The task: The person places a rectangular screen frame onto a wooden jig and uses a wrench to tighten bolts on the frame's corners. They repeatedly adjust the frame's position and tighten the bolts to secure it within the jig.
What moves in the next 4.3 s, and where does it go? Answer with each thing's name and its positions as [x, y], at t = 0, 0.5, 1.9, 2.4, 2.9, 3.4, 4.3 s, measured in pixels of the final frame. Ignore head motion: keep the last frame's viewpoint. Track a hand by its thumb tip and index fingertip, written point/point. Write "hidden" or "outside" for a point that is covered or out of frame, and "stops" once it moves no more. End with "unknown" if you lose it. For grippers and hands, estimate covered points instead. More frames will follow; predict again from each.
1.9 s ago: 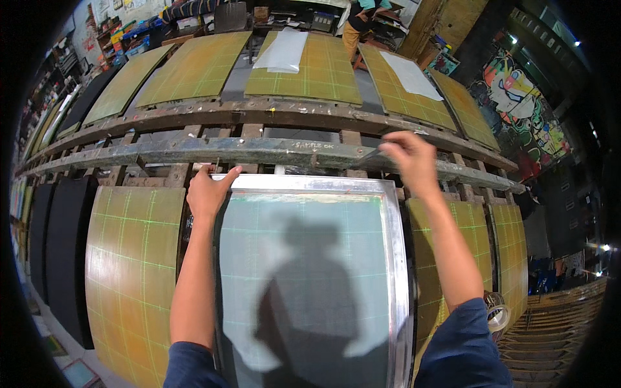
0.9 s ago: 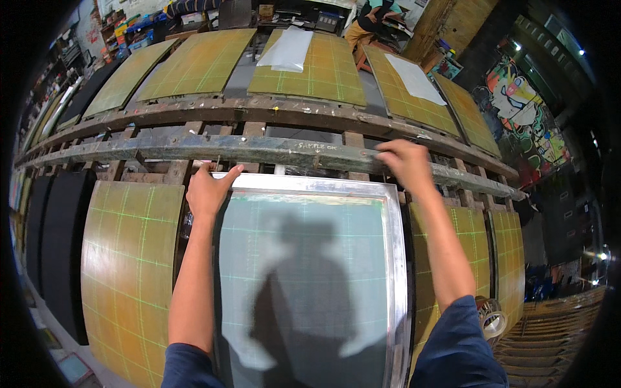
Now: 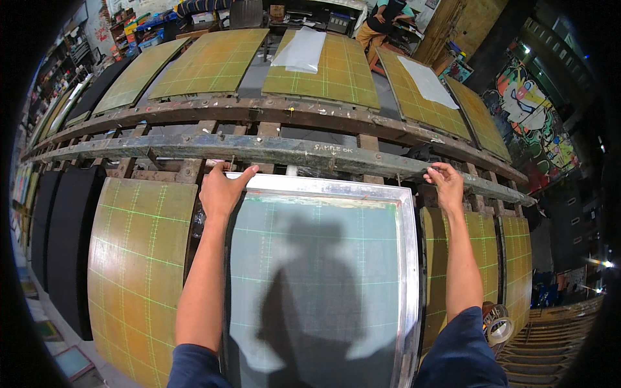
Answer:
aluminium screen-printing frame with blue-green mesh: [320, 286] [320, 286] [320, 286] [305, 298] [306, 303] [305, 291] [306, 293]
small steel wrench: [415, 176] [417, 173] [450, 198] [457, 296] [453, 323] stops
left hand: [256, 169]/[226, 168] [257, 170]/[226, 169] [238, 168]/[207, 160] outside/[207, 377] [228, 387]/[214, 374] [225, 374]/[216, 365] [223, 375]/[215, 365]
right hand: [431, 169]/[432, 165] [435, 166]/[435, 162] [465, 180]/[466, 170] [455, 289]/[460, 280] [425, 305]/[427, 296] [404, 311]/[409, 296] [405, 311]/[408, 300]

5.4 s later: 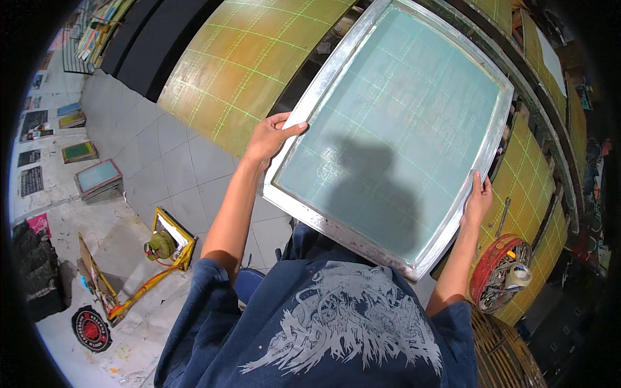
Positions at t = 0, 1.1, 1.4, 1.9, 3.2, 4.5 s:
aluminium screen-printing frame with blue-green mesh: [393, 128] [398, 123] [401, 122] [403, 121] [413, 112] [420, 100]
left hand: [307, 126]/[300, 119] [313, 110]/[309, 108] [314, 108]/[308, 108] [321, 92]/[312, 96] [389, 4]/outside [389, 2]/[377, 3]
right hand: [477, 172]/[479, 171] [476, 178]/[476, 179] [479, 177]/[479, 176] [477, 182]/[473, 181] [510, 105]/[516, 107] [491, 223]/[498, 219]

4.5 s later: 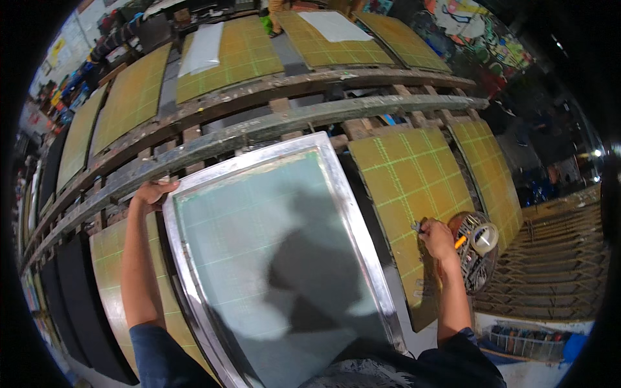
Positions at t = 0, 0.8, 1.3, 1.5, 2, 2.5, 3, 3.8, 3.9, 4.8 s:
small steel wrench: [419, 230] [341, 120] [332, 126] [319, 126] [330, 117] [321, 119] [311, 80] [170, 170] [190, 170] [347, 180]
left hand: [177, 183]/[173, 187] [177, 185]/[173, 189] [176, 182]/[177, 187] [175, 182]/[177, 188] [178, 180]/[178, 186] [177, 181]/[175, 188] [180, 180]/[174, 185] [196, 180]/[186, 176] [189, 185]/[180, 178] [193, 181]/[183, 178]
right hand: [421, 238]/[424, 226] [349, 115]/[350, 111] [344, 119]/[345, 115] [323, 122]/[320, 118] [339, 105]/[338, 101] [329, 112]/[329, 111] [312, 85]/[310, 83] [174, 169]/[177, 164] [150, 185]/[154, 179] [132, 132]/[142, 129]

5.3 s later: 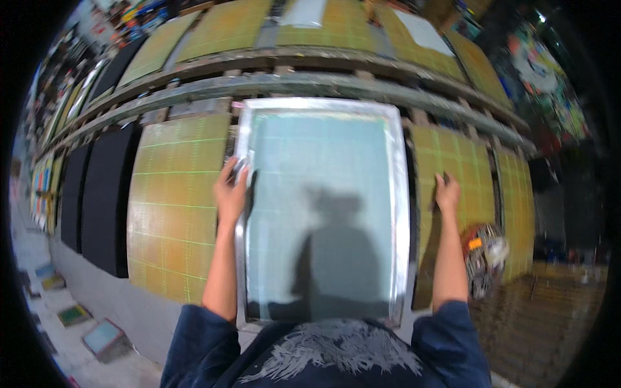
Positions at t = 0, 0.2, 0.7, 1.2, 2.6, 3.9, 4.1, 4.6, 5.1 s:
small steel wrench: [445, 179] [441, 187] [437, 193] stops
left hand: [243, 169]/[232, 161] [194, 243]/[188, 233] [158, 287]/[153, 277] [231, 269]/[227, 256] [419, 235]/[413, 229] [248, 256]/[241, 258] stops
right hand: [436, 174]/[444, 172] [435, 186]/[448, 180] [439, 277]/[443, 272] [436, 254]/[439, 253] [436, 282]/[436, 278] [270, 114]/[273, 111] [253, 104]/[254, 102] [250, 97]/[250, 97] [322, 99]/[326, 94]

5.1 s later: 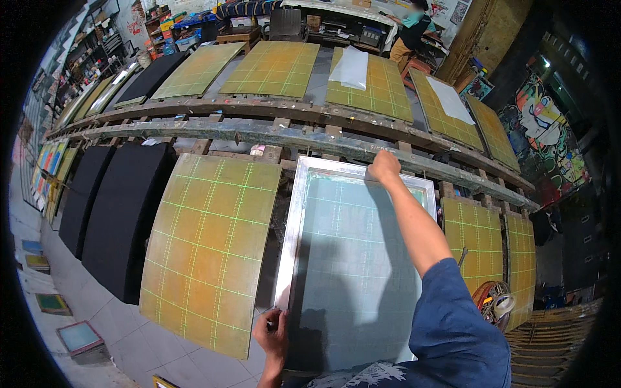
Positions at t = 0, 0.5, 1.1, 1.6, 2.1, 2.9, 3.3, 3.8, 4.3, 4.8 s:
left hand: [284, 311]/[277, 311] [283, 309]/[279, 306] [310, 276]/[315, 269] [311, 254]/[286, 235] [314, 255]/[284, 235] [313, 257]/[281, 233] [305, 253]/[278, 230] [300, 250]/[279, 230] [300, 253]/[288, 237] [375, 303]/[377, 289]
right hand: [373, 166]/[375, 162] [384, 163]/[387, 159] [324, 279]/[321, 274] [310, 155]/[311, 155] [310, 153]/[311, 152] [393, 183]/[400, 180] [449, 308]/[453, 306] [453, 299]/[455, 298] [441, 331]/[453, 322] [446, 322]/[449, 311]

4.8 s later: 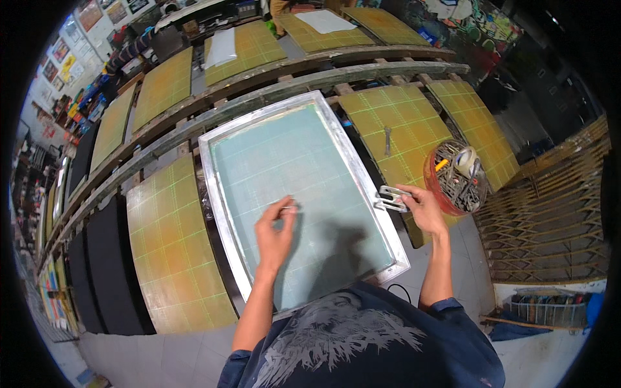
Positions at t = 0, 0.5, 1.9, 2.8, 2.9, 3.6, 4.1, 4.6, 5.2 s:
slotted metal bracket: [391, 199] [263, 169] [248, 96] [252, 98] [252, 97] [261, 101] [255, 97] [244, 94] [243, 91]
left hand: [293, 210]/[290, 198] [280, 181]/[286, 180] [263, 122]/[253, 118] [265, 119]/[247, 111] [266, 119]/[248, 111] [264, 124]/[247, 112] [267, 123]/[249, 111] stops
right hand: [399, 201]/[397, 190] [297, 176]/[297, 171] [271, 117]/[275, 114] [317, 150]/[322, 142] [329, 154]/[334, 146] [423, 177]/[426, 175] [413, 186]/[418, 185] [399, 154]/[401, 147] [265, 113]/[265, 111]

